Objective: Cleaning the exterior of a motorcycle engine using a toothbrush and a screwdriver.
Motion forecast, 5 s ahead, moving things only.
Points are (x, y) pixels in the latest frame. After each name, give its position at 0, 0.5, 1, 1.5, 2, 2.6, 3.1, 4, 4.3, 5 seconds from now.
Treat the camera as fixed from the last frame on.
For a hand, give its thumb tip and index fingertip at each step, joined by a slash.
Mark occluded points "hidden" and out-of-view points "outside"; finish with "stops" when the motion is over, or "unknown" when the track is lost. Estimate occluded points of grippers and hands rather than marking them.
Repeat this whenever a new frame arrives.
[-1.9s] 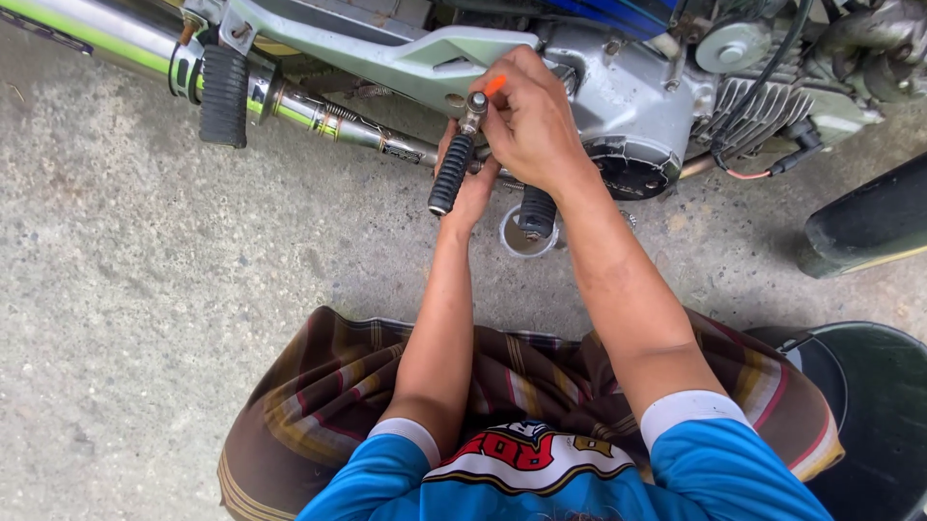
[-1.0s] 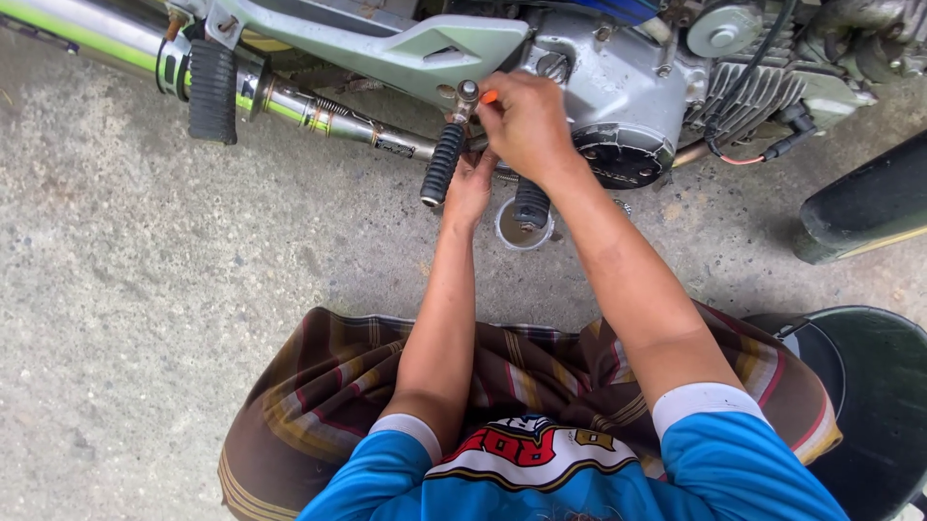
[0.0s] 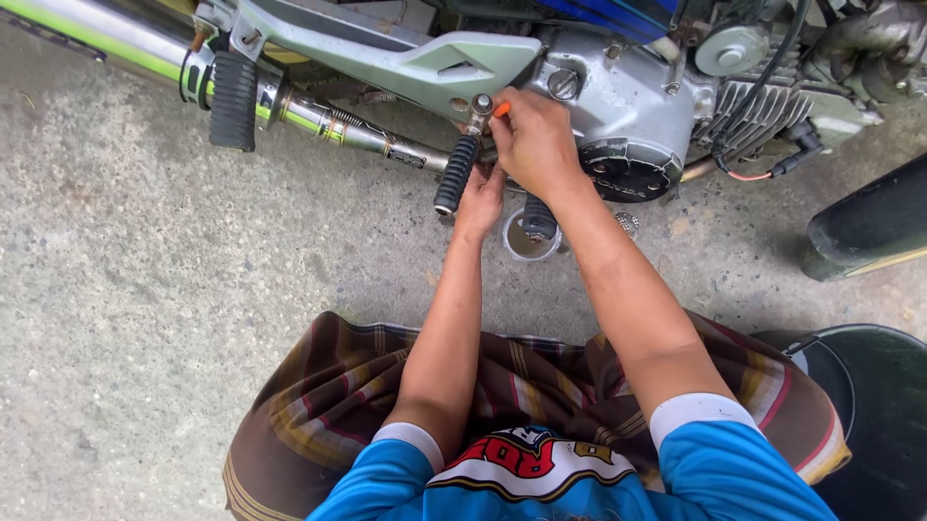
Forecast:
orange-pink toothbrush: (497, 114) (499, 116) (544, 116) (697, 206) (538, 221) (574, 244) (609, 227) (595, 205) (566, 199) (599, 235)
left hand: (505, 158)/(504, 139) (504, 162)/(503, 145) (503, 160)/(482, 135) (502, 179)/(498, 173) (516, 200)/(534, 206) (540, 227)/(533, 226) (531, 237)/(532, 230) (566, 225)/(535, 148) (557, 224)/(529, 144) (527, 153)/(535, 150)
right hand: (495, 114)/(497, 102) (496, 121)/(498, 108) (542, 115)/(545, 107) (719, 192)/(723, 190) (542, 226)/(534, 220) (575, 248)/(570, 239) (631, 228)/(624, 216) (618, 195)/(607, 196) (596, 189)/(585, 191) (614, 245)/(608, 232)

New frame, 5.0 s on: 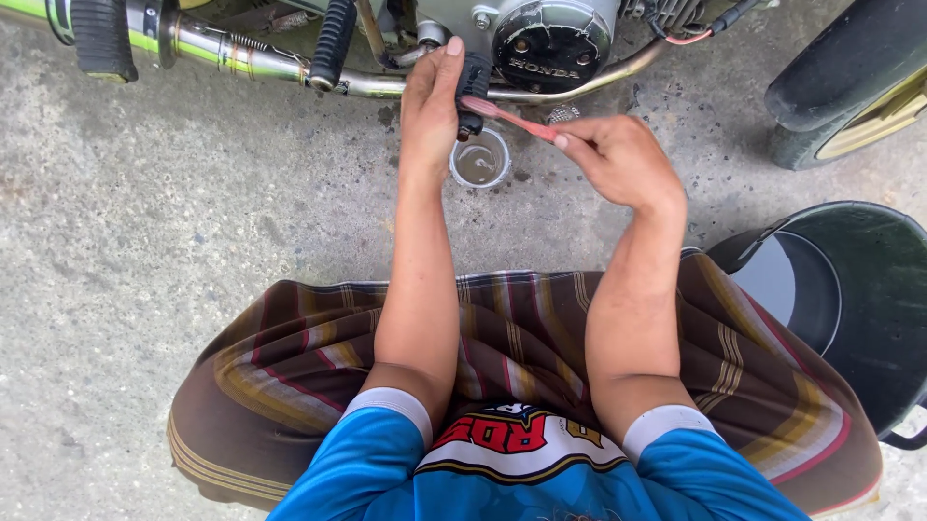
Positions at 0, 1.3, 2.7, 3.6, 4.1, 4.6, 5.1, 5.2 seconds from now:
orange-pink toothbrush: (542, 132) (479, 127) (498, 122) (506, 88) (528, 95) (559, 80) (520, 81) (512, 84)
left hand: (445, 47)/(463, 50) (420, 39)/(449, 40) (427, 39)/(450, 44) (422, 53)/(441, 36) (436, 46)/(460, 42) (424, 49)/(446, 35) (401, 62)/(412, 42) (401, 63)/(407, 45)
right hand: (558, 138)/(552, 127) (475, 144)/(443, 146) (497, 131)/(490, 144) (511, 99)/(529, 112) (527, 111)/(535, 75) (560, 52)/(540, 61) (509, 60)/(496, 73) (497, 64)/(488, 77)

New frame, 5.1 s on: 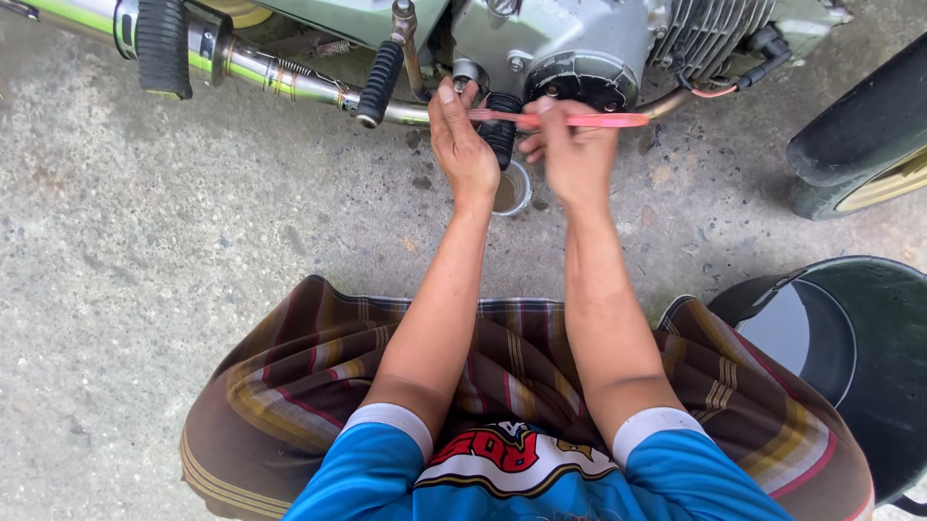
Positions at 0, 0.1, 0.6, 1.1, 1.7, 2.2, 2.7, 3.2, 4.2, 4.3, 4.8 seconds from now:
orange-pink toothbrush: (555, 119) (547, 121) (577, 126) (570, 126) (568, 131) (599, 129) (562, 120) (504, 93) (559, 106) (528, 99) (524, 69)
left hand: (443, 94)/(453, 75) (443, 95)/(448, 77) (434, 103)/(457, 82) (443, 97)/(470, 81) (460, 99)/(468, 83) (462, 98)/(478, 85) (452, 102)/(452, 80) (444, 110)/(467, 94) (432, 116)/(458, 97) (432, 117)/(458, 98) (440, 116)/(464, 103)
right hand: (546, 99)/(532, 109) (534, 102)/(524, 113) (556, 104)/(542, 120) (569, 106)/(556, 115) (568, 111)/(555, 118) (584, 109)/(568, 114) (557, 104)/(545, 113) (495, 93)/(506, 116) (532, 87)/(528, 113) (518, 83)/(520, 111) (512, 61)/(520, 85)

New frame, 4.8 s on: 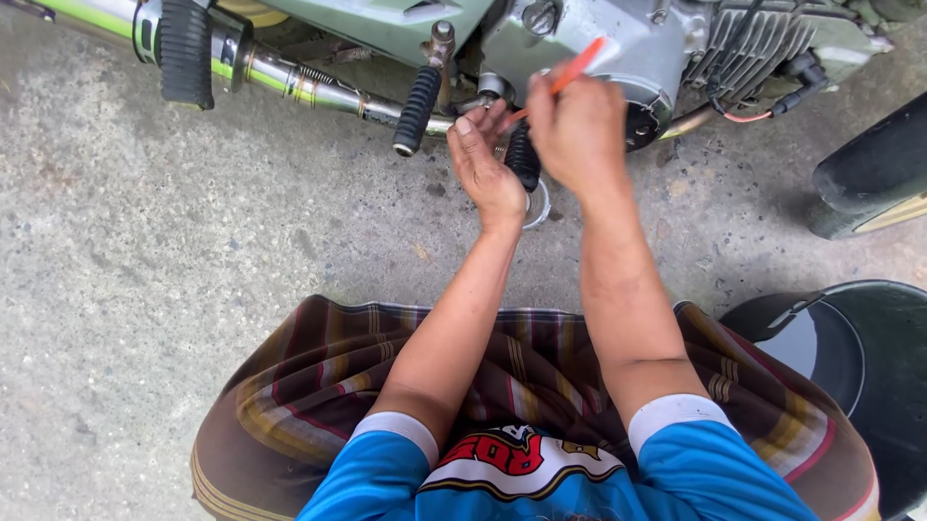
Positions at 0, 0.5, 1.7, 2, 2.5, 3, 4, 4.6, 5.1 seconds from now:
orange-pink toothbrush: (552, 84) (594, 83) (534, 191) (518, 203) (618, 73) (641, 60) (604, 79) (553, 69) (523, 83)
left hand: (461, 127)/(484, 113) (460, 126)/(488, 112) (446, 140)/(479, 137) (468, 129)/(488, 125) (489, 113)/(510, 65) (483, 108)/(517, 70) (542, 121)/(484, 47) (518, 110)/(486, 55) (519, 112)/(488, 57)
right hand: (539, 76)/(546, 100) (570, 64)/(573, 92) (519, 191)/(525, 200) (515, 207)/(525, 210) (616, 72)/(624, 63) (629, 81)/(633, 58) (609, 85)/(621, 62) (559, 77)/(565, 83) (531, 82)/(553, 96)

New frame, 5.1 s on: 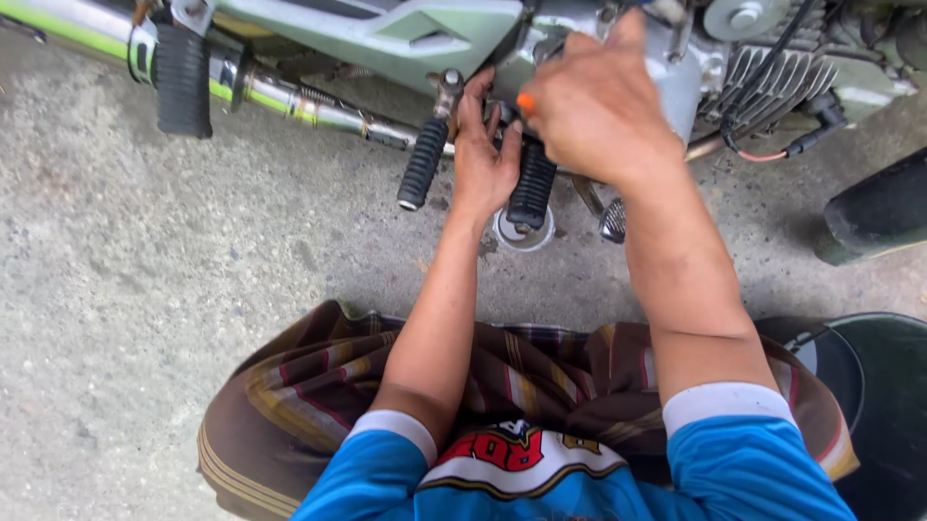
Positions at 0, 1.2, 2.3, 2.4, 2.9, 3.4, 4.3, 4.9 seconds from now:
orange-pink toothbrush: (524, 104) (544, 100) (558, 105) (560, 96) (569, 96) (547, 76) (581, 71) (567, 76)
left hand: (520, 129)/(491, 75) (515, 122)/(487, 71) (505, 125)/(485, 77) (505, 128)/(487, 79) (506, 122)/(485, 73) (523, 122)/(476, 76) (505, 104)/(503, 72) (500, 97)/(504, 71)
right hand: (533, 104)/(554, 118) (545, 105)/(550, 105) (552, 128)/(554, 110) (558, 110)/(559, 89) (558, 123)/(564, 102) (544, 87)/(550, 66) (578, 64)/(580, 65) (558, 78)/(563, 75)

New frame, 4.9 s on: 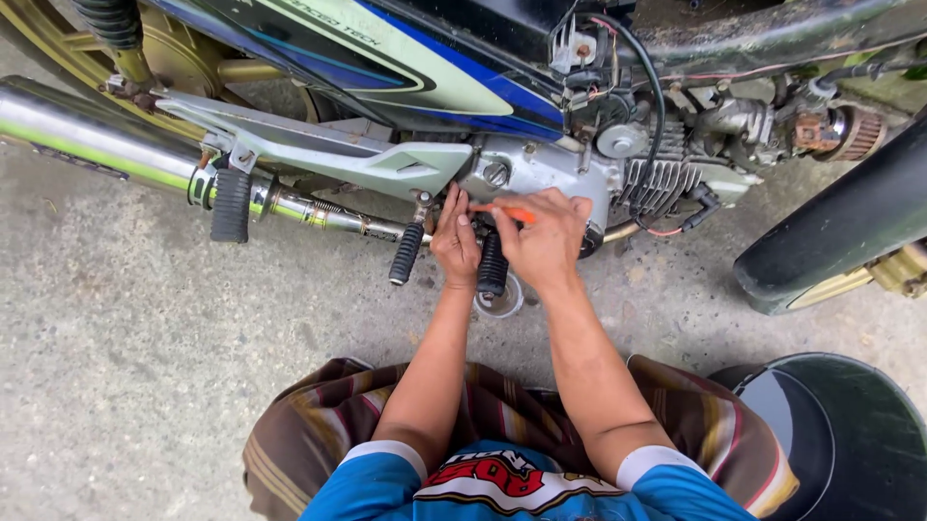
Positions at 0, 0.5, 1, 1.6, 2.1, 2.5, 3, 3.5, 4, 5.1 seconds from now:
orange-pink toothbrush: (500, 210) (497, 215) (499, 208) (487, 194) (497, 220) (482, 206) (507, 209) (532, 226) (557, 193) (571, 186)
left hand: (460, 213)/(463, 191) (460, 216)/(453, 191) (461, 215)/(447, 189) (466, 222)/(439, 189) (471, 218)/(450, 188) (464, 213)/(444, 185) (470, 218)/(452, 187) (479, 219)/(449, 186) (538, 243)/(469, 176) (545, 258)/(481, 167)
right hand: (494, 212)/(497, 209) (494, 214)/(495, 209) (496, 212)/(501, 206) (485, 193)/(485, 192) (486, 205)/(471, 187) (476, 207)/(474, 196) (500, 209)/(502, 206) (519, 221)/(522, 221) (555, 188)/(557, 186) (562, 179)/(563, 177)

